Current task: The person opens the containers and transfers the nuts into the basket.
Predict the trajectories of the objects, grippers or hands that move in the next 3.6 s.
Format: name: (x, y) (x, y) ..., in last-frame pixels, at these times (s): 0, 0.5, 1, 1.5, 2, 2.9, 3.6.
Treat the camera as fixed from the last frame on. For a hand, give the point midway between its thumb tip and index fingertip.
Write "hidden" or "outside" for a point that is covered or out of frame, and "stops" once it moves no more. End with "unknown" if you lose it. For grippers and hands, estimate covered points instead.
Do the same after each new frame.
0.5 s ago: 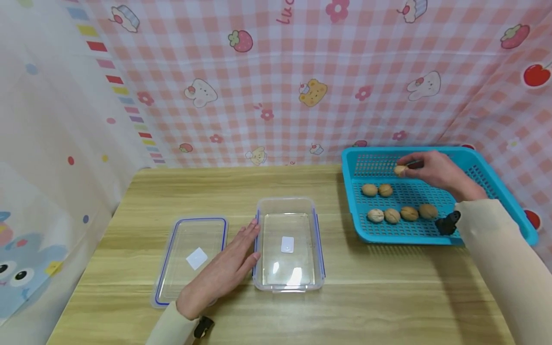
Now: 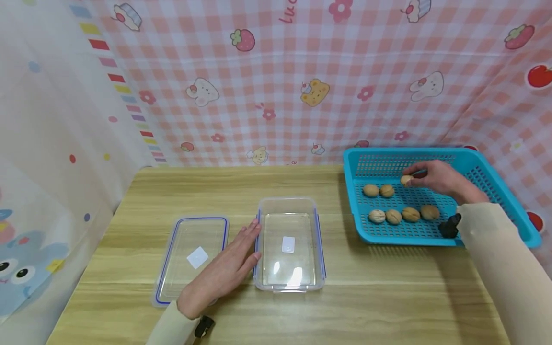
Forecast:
light brown walnut: (406, 180) (404, 190) (403, 193) stops
right hand: (397, 178) (395, 186) (394, 189) (394, 190) (398, 186) (410, 167) (404, 171)

